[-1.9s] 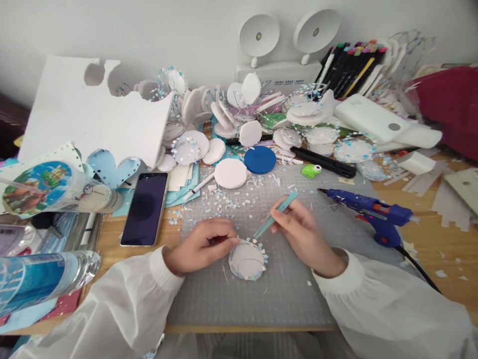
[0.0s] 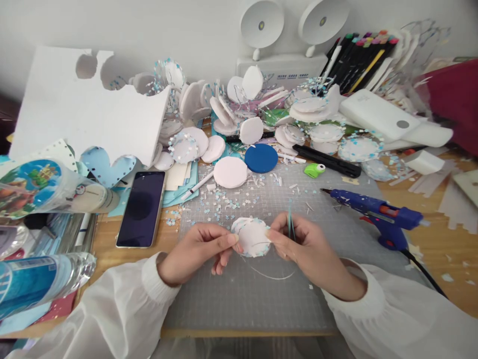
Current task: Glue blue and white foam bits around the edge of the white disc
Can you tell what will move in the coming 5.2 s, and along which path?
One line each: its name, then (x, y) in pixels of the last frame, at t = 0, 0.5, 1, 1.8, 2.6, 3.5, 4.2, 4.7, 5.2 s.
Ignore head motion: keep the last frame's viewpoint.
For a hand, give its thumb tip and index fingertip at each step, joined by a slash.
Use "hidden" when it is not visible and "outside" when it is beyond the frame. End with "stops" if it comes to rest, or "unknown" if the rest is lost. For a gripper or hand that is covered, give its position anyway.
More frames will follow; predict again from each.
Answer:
teal tweezers: (290, 224) (287, 222) (288, 228) (281, 233) (278, 229) (272, 238) (308, 201) (279, 215) (276, 213)
white disc with wire and foam-bit trim: (252, 238) (248, 252) (248, 253) (247, 251) (245, 252) (242, 256) (247, 268) (245, 271) (245, 271)
left hand: (239, 237)/(240, 255) (233, 230)/(228, 247) (234, 233)/(228, 252) (238, 245)/(241, 251) (233, 233)/(240, 244) (229, 239)/(218, 254) (237, 250)/(220, 261) (230, 233)/(230, 249) (226, 230)/(206, 243)
right hand: (265, 231)/(274, 240) (268, 226)/(269, 233) (265, 241)/(269, 237) (260, 241)/(270, 250) (259, 241)/(271, 251) (252, 249)/(263, 260) (312, 184)/(291, 202) (265, 218)/(266, 215) (262, 213)/(261, 211)

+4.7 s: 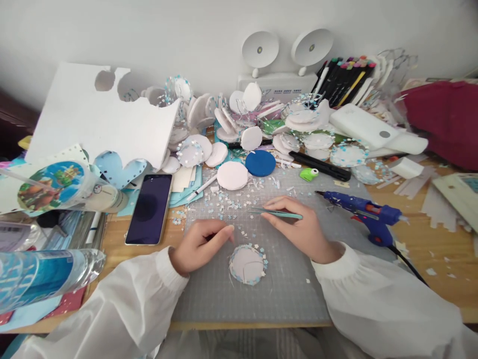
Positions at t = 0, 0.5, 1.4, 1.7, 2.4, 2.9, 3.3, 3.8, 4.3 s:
teal tweezers: (278, 212) (275, 211) (278, 228) (276, 229) (274, 228) (276, 227) (274, 227) (273, 227) (292, 216)
tiny white foam bit: hidden hidden (238, 229) (239, 229) (240, 232) (241, 231) (240, 231) (240, 232) (252, 214)
left hand: (234, 228)/(233, 244) (230, 226)/(212, 237) (237, 238)/(239, 232) (237, 234)/(237, 235) stops
right hand: (265, 215)/(266, 213) (262, 212)/(262, 209) (265, 230)/(270, 230) (263, 232)/(267, 232) (263, 230)/(266, 230) (264, 228)/(268, 229) (263, 227)/(267, 229) (262, 228)/(265, 229) (279, 215)/(283, 217)

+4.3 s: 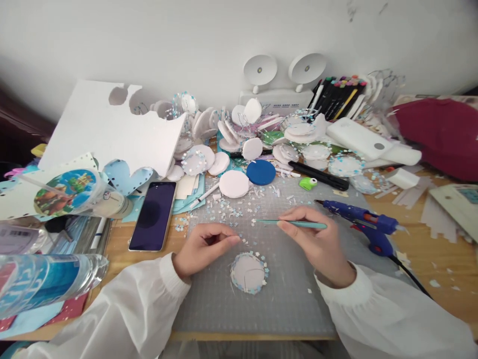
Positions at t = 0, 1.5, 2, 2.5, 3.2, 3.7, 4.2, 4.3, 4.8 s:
teal tweezers: (293, 223) (215, 264) (217, 265) (221, 266) (220, 267) (224, 268) (293, 320) (304, 330) (288, 225)
blue hot glue gun: (364, 218) (366, 219) (346, 209) (290, 220) (291, 222) (358, 214) stops
tiny white foam bit: (254, 220) (232, 225) (235, 228) (238, 233) (239, 233) hidden hidden hidden (259, 244)
left hand: (239, 238)/(239, 244) (230, 238)/(224, 255) (234, 240)/(226, 258) (240, 245)/(229, 266) (239, 245)/(229, 266) (231, 232)/(230, 254) (264, 242)/(232, 272) (268, 243)/(235, 275) (241, 261)/(231, 272)
right hand: (280, 222)/(284, 224) (371, 245)/(387, 230) (317, 218)/(337, 225) (284, 230)/(295, 241) (283, 228)/(295, 241) (347, 224)/(366, 223) (286, 293)/(267, 285) (283, 290)/(259, 282) (281, 224)/(280, 226)

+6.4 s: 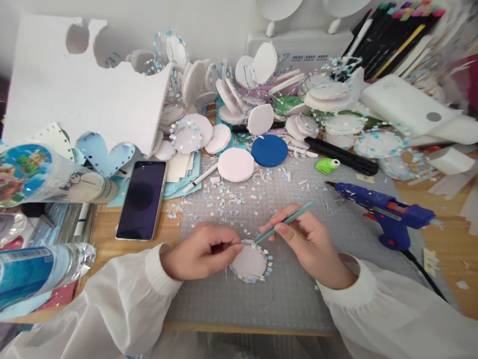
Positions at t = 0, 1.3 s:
teal tweezers: (284, 221) (311, 206)
left hand: (241, 248)/(228, 262) (165, 199)/(131, 179)
right hand: (276, 223)/(275, 224) (306, 201)/(303, 206)

